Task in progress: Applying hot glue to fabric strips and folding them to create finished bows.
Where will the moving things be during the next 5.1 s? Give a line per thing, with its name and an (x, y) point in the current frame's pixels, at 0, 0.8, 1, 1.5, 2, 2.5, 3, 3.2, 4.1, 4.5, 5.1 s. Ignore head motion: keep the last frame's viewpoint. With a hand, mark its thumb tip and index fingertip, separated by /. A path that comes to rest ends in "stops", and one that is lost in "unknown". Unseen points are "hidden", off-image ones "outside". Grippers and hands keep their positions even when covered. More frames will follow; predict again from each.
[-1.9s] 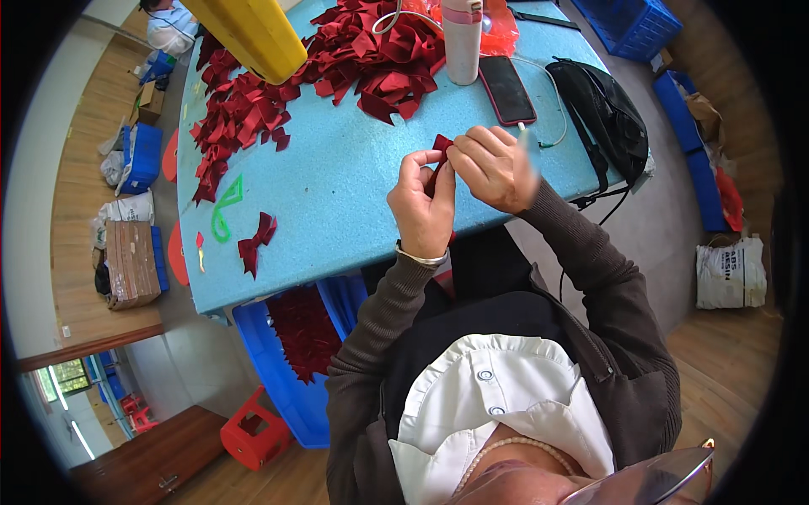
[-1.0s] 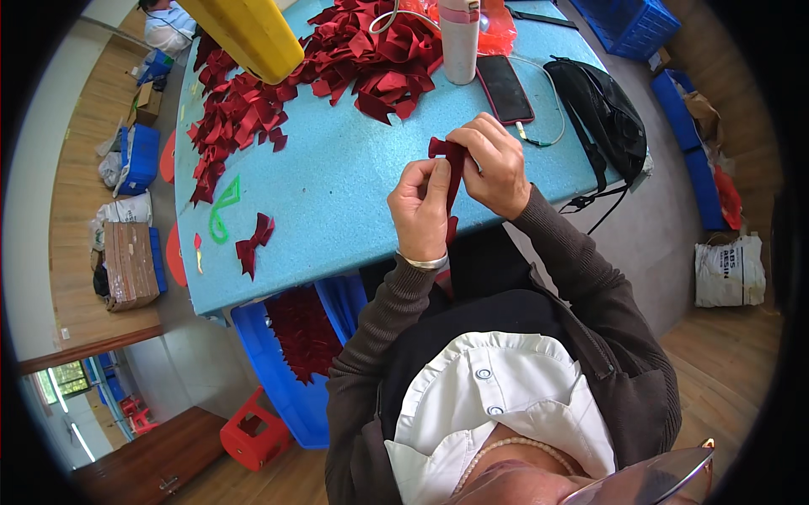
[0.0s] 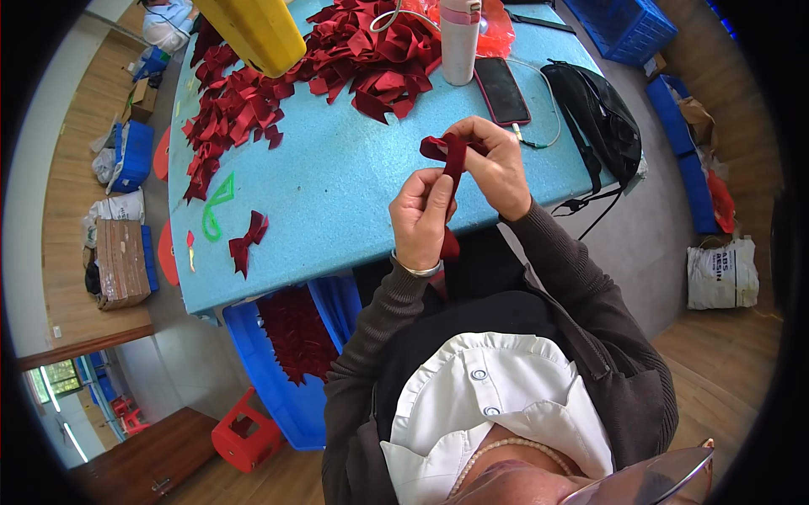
dark red fabric ribbon: (453, 154) (426, 170) (409, 185) (396, 194) (397, 209) (400, 210) (400, 202) (402, 200) (402, 240) (390, 237) (410, 190)
left hand: (446, 181)/(451, 182) (422, 202)/(422, 197) (405, 211)/(401, 204) (396, 228)/(394, 220) (380, 230)/(378, 221) (396, 234)/(396, 228) (397, 221)/(398, 215) (398, 218)/(404, 216) (389, 217)/(394, 205) (369, 194)/(380, 175) (397, 206)/(394, 205)
right hand: (458, 150)/(451, 138) (426, 164)/(420, 161) (413, 180)/(404, 177) (400, 186)/(390, 185) (398, 203)/(390, 201) (400, 200)/(395, 201) (405, 199)/(400, 196) (407, 196)/(402, 193) (411, 238)/(406, 238) (409, 250)/(401, 253) (422, 196)/(412, 190)

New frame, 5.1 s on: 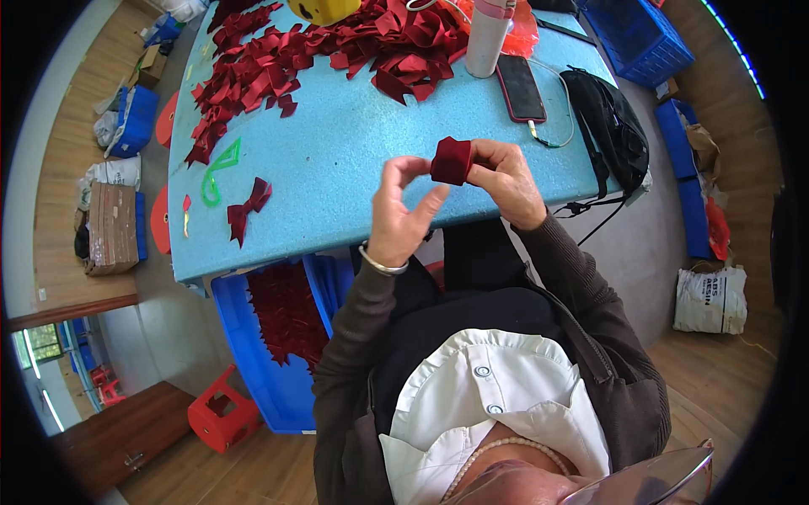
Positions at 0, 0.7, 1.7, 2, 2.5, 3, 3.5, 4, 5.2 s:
dark red fabric ribbon: (451, 162) (455, 151) (458, 158) (461, 158) (454, 159) (408, 185) (393, 216) (404, 215) (405, 200)
left hand: (439, 175)/(433, 175) (435, 156)/(433, 147) (452, 156)/(446, 150) (457, 159)/(452, 151) (441, 169)/(440, 161) (397, 189)/(394, 183) (381, 219)/(378, 213) (395, 225)/(391, 217) (402, 208)/(394, 198)
right hand: (463, 170)/(451, 163) (485, 162)/(476, 155) (481, 164)/(469, 164) (477, 157)/(466, 160) (461, 156)/(456, 161) (416, 184)/(410, 186) (396, 214)/(394, 213) (403, 213)/(402, 215) (423, 196)/(416, 192)

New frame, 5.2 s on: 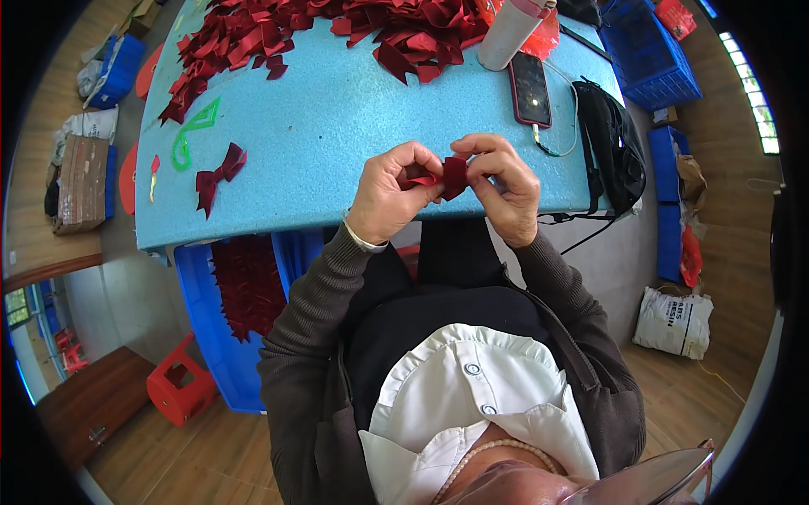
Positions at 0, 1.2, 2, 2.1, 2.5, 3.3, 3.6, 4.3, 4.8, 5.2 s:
dark red fabric ribbon: (451, 178) (464, 173) (482, 174) (482, 174) (476, 178) (502, 150) (522, 150) (515, 150) (510, 163) (512, 165)
left hand: (444, 186)/(438, 173) (450, 185)/(453, 157) (467, 182)/(470, 169) (478, 198)/(477, 193) (461, 185)/(454, 181) (484, 153)/(488, 143) (503, 149)/(509, 142) (503, 158)/(506, 147) (490, 165)/(491, 156) (483, 173)/(482, 162)
right hand: (470, 178)/(469, 171) (481, 177)/(478, 169) (483, 175)/(477, 172) (485, 172)/(478, 169) (487, 168)/(480, 162) (517, 149)/(511, 146) (532, 145)/(524, 140) (528, 154)/(526, 146) (538, 164)/(536, 164) (546, 165)/(534, 160)

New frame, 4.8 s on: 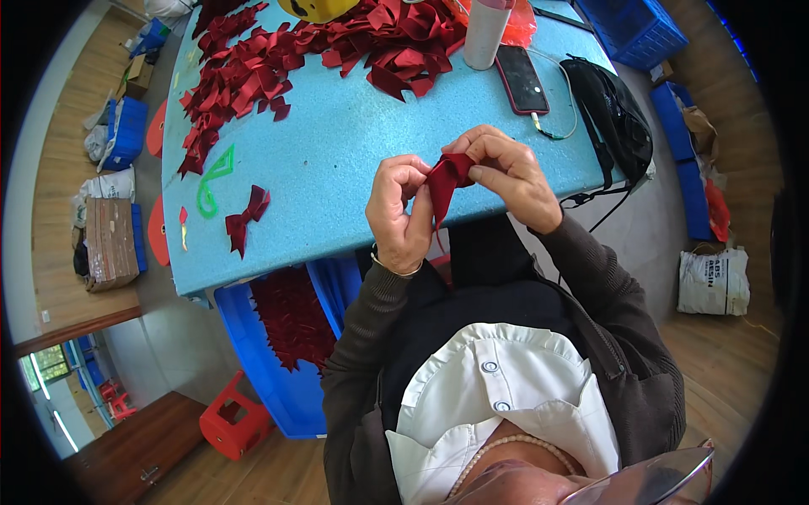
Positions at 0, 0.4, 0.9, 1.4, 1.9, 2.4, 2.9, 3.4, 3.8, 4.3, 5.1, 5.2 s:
dark red fabric ribbon: (446, 178) (447, 179) (440, 179) (433, 184) (474, 163) (489, 164) (471, 169) (459, 163) (457, 170) (454, 167) (445, 172) (444, 172)
left hand: (430, 184)/(424, 177) (424, 192)/(417, 185) (426, 188)/(419, 183) (412, 175)/(412, 171) (460, 179)/(457, 172) (466, 185)/(466, 179) (454, 179)/(454, 169) (437, 180)/(440, 177) (442, 189)/(438, 174) (438, 179)/(435, 169) (436, 156)/(441, 160) (432, 160)/(437, 164)
right hand: (476, 170)/(474, 172) (483, 170)/(469, 169) (469, 169)/(458, 172) (467, 158)/(461, 169) (496, 137)/(489, 148) (501, 135)/(487, 146) (482, 144)/(481, 151) (456, 172)/(455, 150) (458, 179)/(458, 155) (457, 182)/(454, 155) (458, 145)/(460, 148) (457, 147)/(460, 149)

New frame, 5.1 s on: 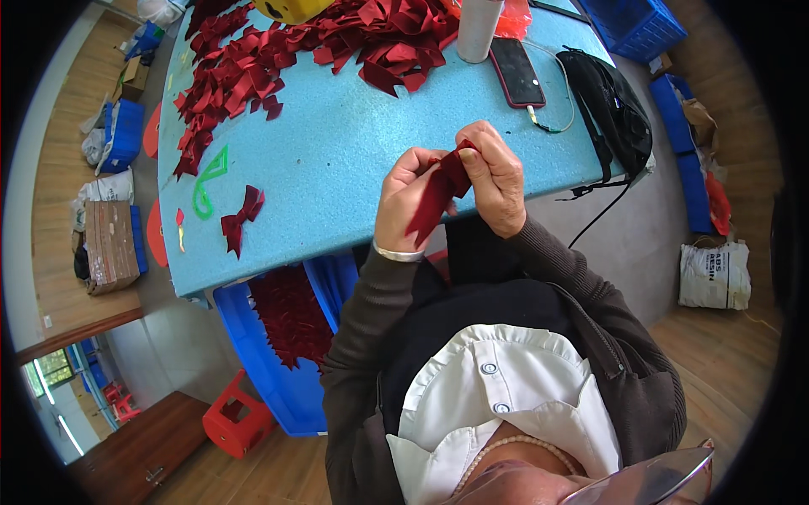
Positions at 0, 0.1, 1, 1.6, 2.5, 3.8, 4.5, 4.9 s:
dark red fabric ribbon: (447, 179) (447, 179) (447, 178) (456, 181) (452, 150) (481, 162) (476, 158) (474, 159)
left hand: (438, 162)/(443, 166) (433, 166)/(438, 170) (420, 153)/(428, 159) (425, 161)/(431, 166) (417, 152)/(422, 154) (475, 168)/(466, 151) (468, 163)/(469, 159) (450, 154)/(464, 151)
right hand: (461, 150)/(463, 152) (460, 152)/(463, 154) (459, 147)/(456, 152) (470, 140)/(458, 149) (453, 189)/(464, 179) (498, 146)/(492, 143) (491, 143)/(487, 142) (493, 158)/(488, 143)

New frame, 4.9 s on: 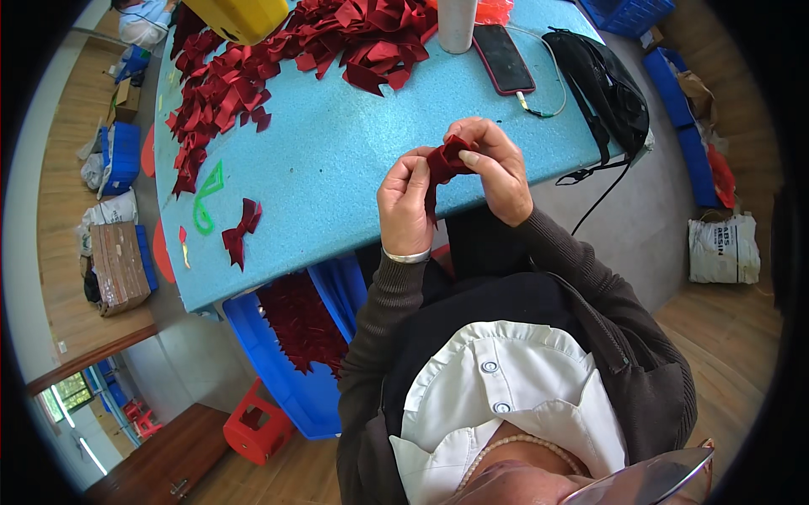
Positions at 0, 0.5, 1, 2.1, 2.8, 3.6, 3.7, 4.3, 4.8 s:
dark red fabric ribbon: (445, 162) (440, 161) (438, 161) (429, 169) (429, 182) (433, 165) (428, 162) (424, 156) (434, 162)
left hand: (419, 159)/(434, 154) (415, 160)/(431, 155) (412, 159)/(427, 155) (408, 180)/(398, 167) (411, 176)/(410, 173) (398, 153)/(404, 151) (394, 152)/(400, 149) (419, 158)/(408, 153) (410, 159)/(398, 157)
right hand: (465, 159)/(458, 143) (463, 162)/(461, 137) (459, 157)/(456, 143) (453, 150)/(445, 143) (444, 154)/(436, 164) (452, 131)/(443, 151) (453, 129)/(444, 152) (446, 131)/(439, 152) (458, 143)/(445, 147)

